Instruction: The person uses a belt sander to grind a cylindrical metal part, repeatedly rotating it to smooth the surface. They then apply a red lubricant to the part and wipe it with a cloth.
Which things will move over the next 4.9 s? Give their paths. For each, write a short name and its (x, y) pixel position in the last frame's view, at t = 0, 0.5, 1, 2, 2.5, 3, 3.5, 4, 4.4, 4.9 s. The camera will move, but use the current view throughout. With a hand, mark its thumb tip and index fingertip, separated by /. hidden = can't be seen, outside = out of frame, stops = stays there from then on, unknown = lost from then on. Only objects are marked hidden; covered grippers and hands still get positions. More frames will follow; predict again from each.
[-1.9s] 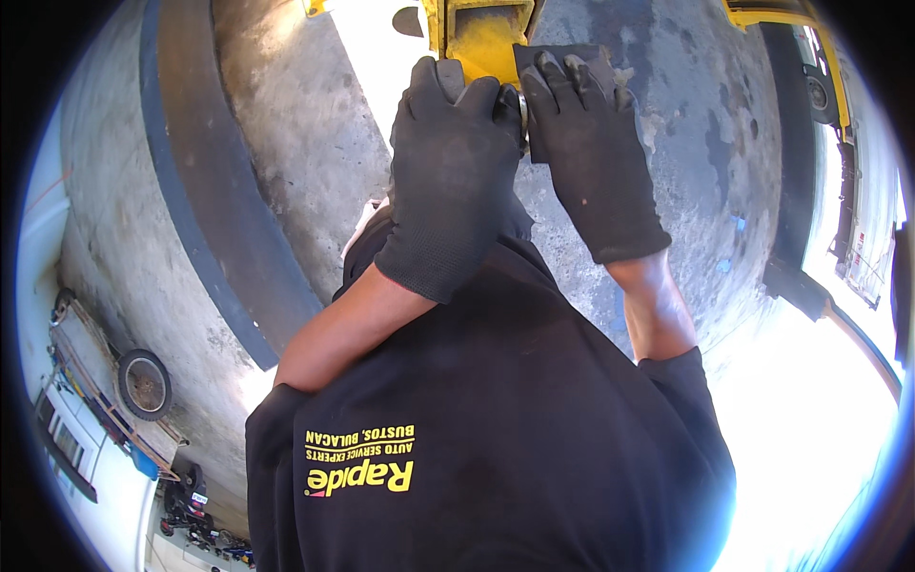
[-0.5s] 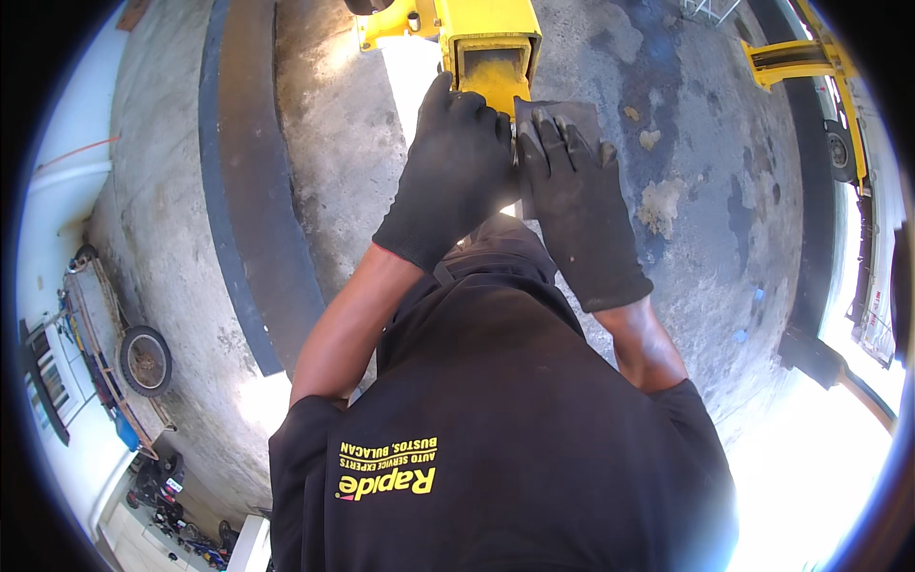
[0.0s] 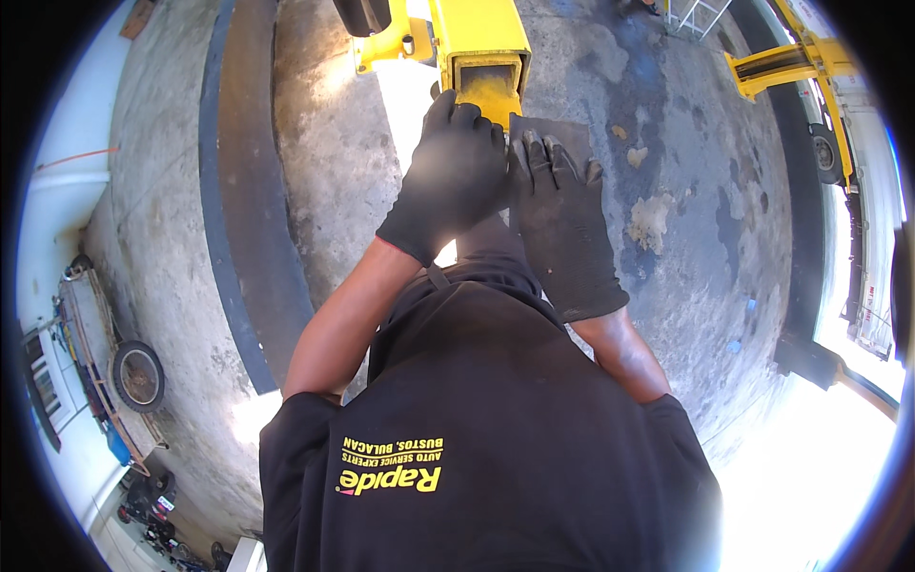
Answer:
dark gray sandpaper sheet: (550, 163) (546, 145) (537, 124) (547, 145) (534, 155) stops
right hand: (533, 188)/(515, 140) (533, 167)/(519, 124) (528, 150)/(513, 109) (517, 175)/(516, 124) (519, 192)/(516, 141) (519, 204)/(513, 152) (515, 198)/(516, 145) (529, 193)/(513, 140) (516, 198)/(515, 149) (520, 190)/(519, 139)

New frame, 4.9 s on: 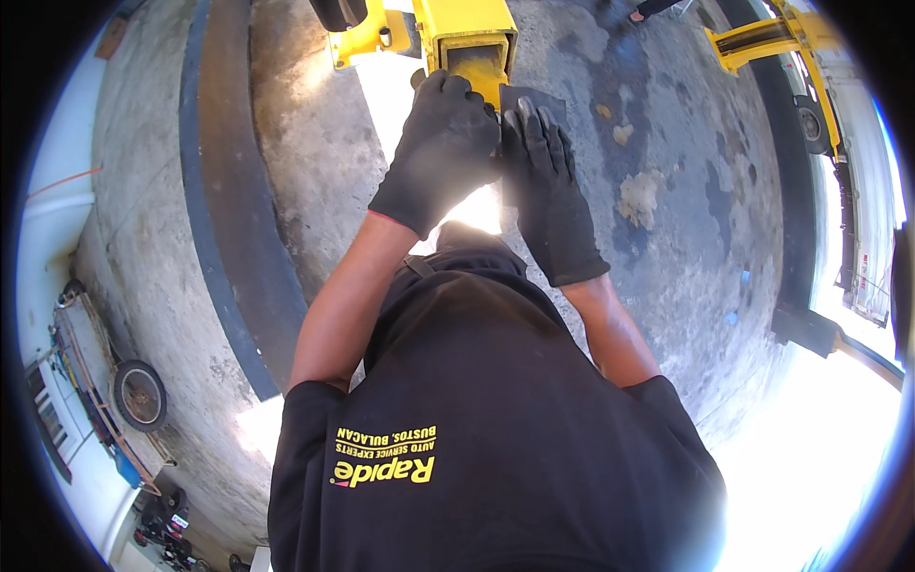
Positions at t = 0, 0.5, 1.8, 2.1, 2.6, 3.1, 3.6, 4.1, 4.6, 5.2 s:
dark gray sandpaper sheet: (532, 137) (534, 120) (532, 132) (539, 149) (538, 144) (539, 127) (533, 109) (536, 110) (548, 95) (538, 125)
shiny cylindrical metal part: hidden hidden (507, 151) (500, 135) stops
left hand: (491, 147)/(475, 127) (489, 153)/(475, 130) (499, 172)/(483, 144) (492, 158)/(476, 131) (493, 155)/(473, 134) (490, 150)/(472, 137) (486, 156)/(474, 133) (491, 159)/(472, 137) (497, 153)/(483, 128) (496, 156)/(478, 132)
right hand: (514, 170)/(511, 118) (505, 161)/(505, 109) (527, 164)/(519, 110) (518, 180)/(512, 125) (512, 176)/(503, 125) (506, 158)/(504, 108) (505, 147)/(504, 94) (511, 153)/(504, 101) (572, 122)/(559, 66) (521, 156)/(517, 100)

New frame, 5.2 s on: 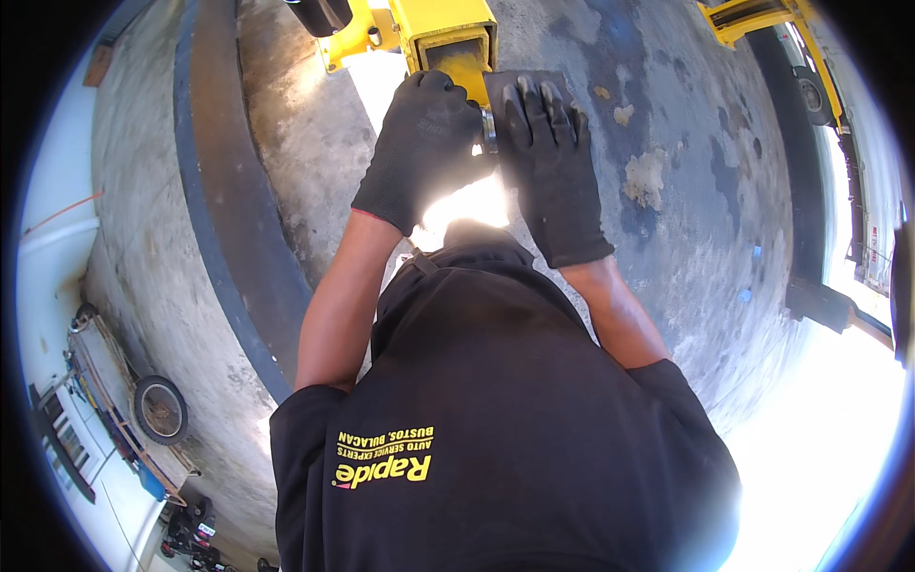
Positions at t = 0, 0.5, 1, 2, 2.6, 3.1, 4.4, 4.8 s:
dark gray sandpaper sheet: (526, 117) (523, 102) (515, 103) (521, 142) (521, 132) (508, 106) (511, 113) (517, 130)
shiny cylindrical metal part: (488, 132) (489, 131) (473, 133) (477, 137) (478, 136) (464, 133) (474, 135) (472, 134)
right hand: (512, 150)/(501, 93) (508, 145)/(499, 87) (500, 155)/(491, 101) (499, 176)/(495, 124) (503, 168)/(493, 114) (486, 154)/(487, 100) (495, 151)/(491, 101) (491, 164)/(493, 115)

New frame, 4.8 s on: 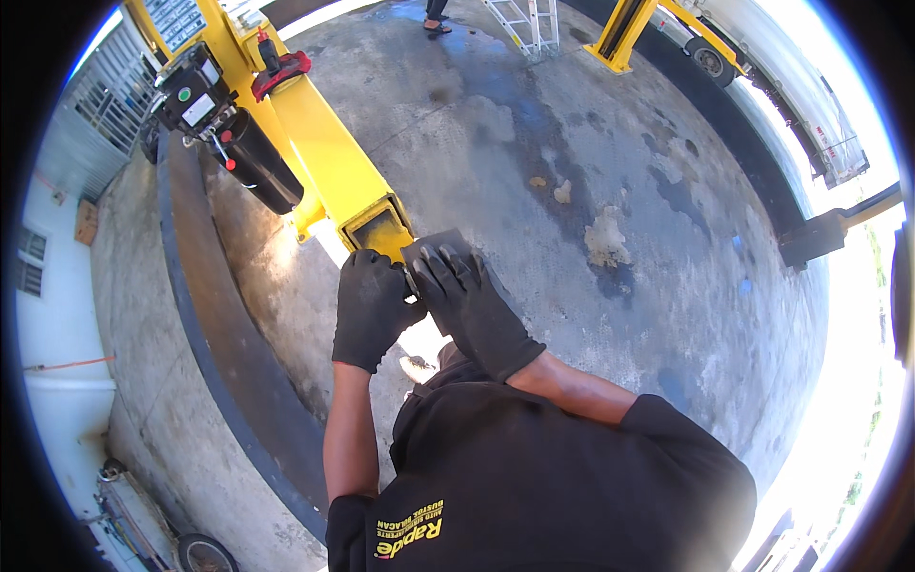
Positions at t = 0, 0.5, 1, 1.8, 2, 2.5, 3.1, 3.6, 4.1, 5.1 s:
dark gray sandpaper sheet: (442, 269) (430, 244) (434, 247) (429, 246) (453, 278) (442, 252) (463, 281) (450, 271) (448, 259) (457, 268)
left hand: (417, 303)/(405, 293) (422, 297)/(405, 285) (422, 296)/(407, 287) (422, 296)/(403, 288) (425, 294)/(405, 286) (425, 293)/(407, 284) (422, 295)/(405, 285) (424, 296)/(405, 289) (423, 303)/(404, 269) (419, 302)/(402, 270)
right hand: (433, 302)/(419, 265) (442, 280)/(417, 242) (445, 273)/(418, 237) (437, 276)/(413, 237) (445, 303)/(421, 265) (457, 270)/(421, 234) (463, 305)/(429, 269) (443, 298)/(420, 265) (457, 279)/(424, 245) (449, 295)/(421, 263)

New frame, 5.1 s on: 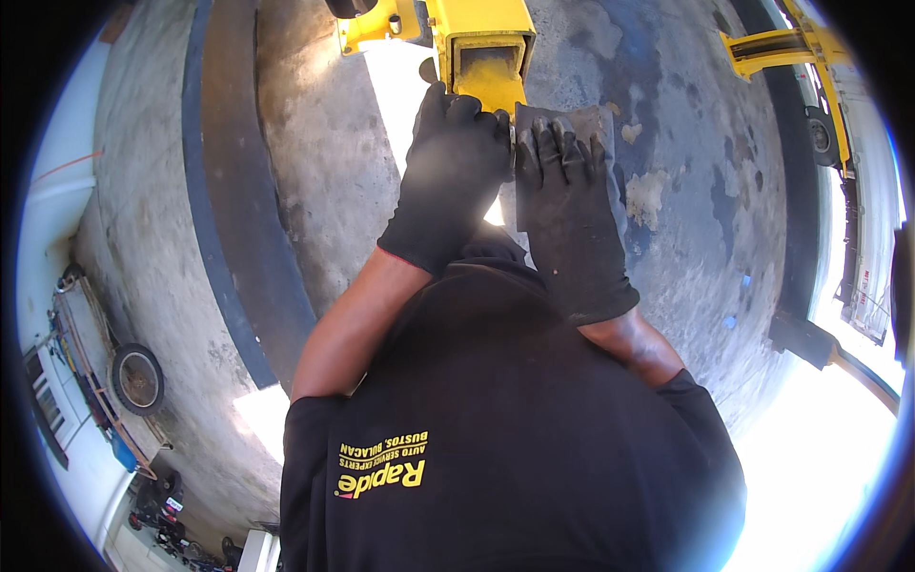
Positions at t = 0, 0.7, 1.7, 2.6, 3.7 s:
dark gray sandpaper sheet: (562, 154) (553, 134) (551, 122) (559, 108) (535, 110)
left hand: (492, 166)/(492, 121) (498, 166)/(495, 127) (500, 157)/(493, 147) (501, 164)/(502, 120) (504, 160)/(492, 138)
right hand: (535, 177)/(524, 126) (534, 160)/(517, 112) (536, 149)/(521, 104) (570, 131)/(554, 80) (514, 152)/(515, 98)

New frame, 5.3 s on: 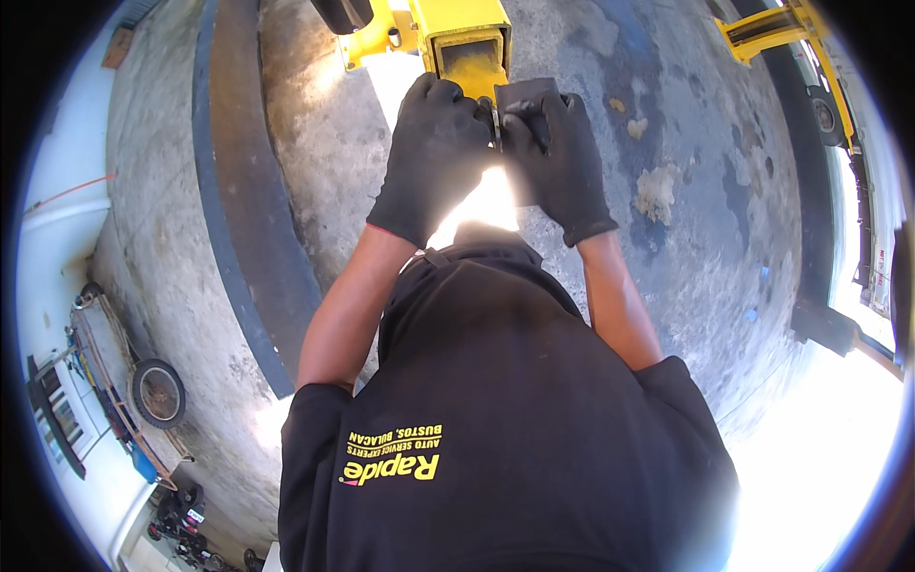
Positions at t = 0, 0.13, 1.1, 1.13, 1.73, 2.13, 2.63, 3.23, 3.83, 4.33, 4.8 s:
dark gray sandpaper sheet: (528, 129) (538, 100) (528, 139) (529, 142) (517, 93) (520, 94) (513, 85) (519, 117) (516, 98) (512, 85) (523, 92)
left hand: (495, 152)/(482, 117) (494, 148)/(487, 108) (476, 144)/(482, 111) (476, 145)/(483, 111) (480, 130)/(484, 94) (480, 129)/(484, 95) (479, 123)/(481, 100) (473, 127)/(472, 109) (480, 124)/(468, 122) (473, 121)/(467, 110) (474, 125)/(476, 108)
right hand: (509, 125)/(522, 111) (521, 87)/(531, 79) (507, 118)/(519, 109) (506, 121)/(519, 111) (499, 82)/(510, 73) (500, 83)/(514, 75) (496, 73)/(506, 62) (501, 102)/(511, 85) (500, 90)/(513, 74) (497, 79)/(507, 60) (508, 74)/(520, 67)

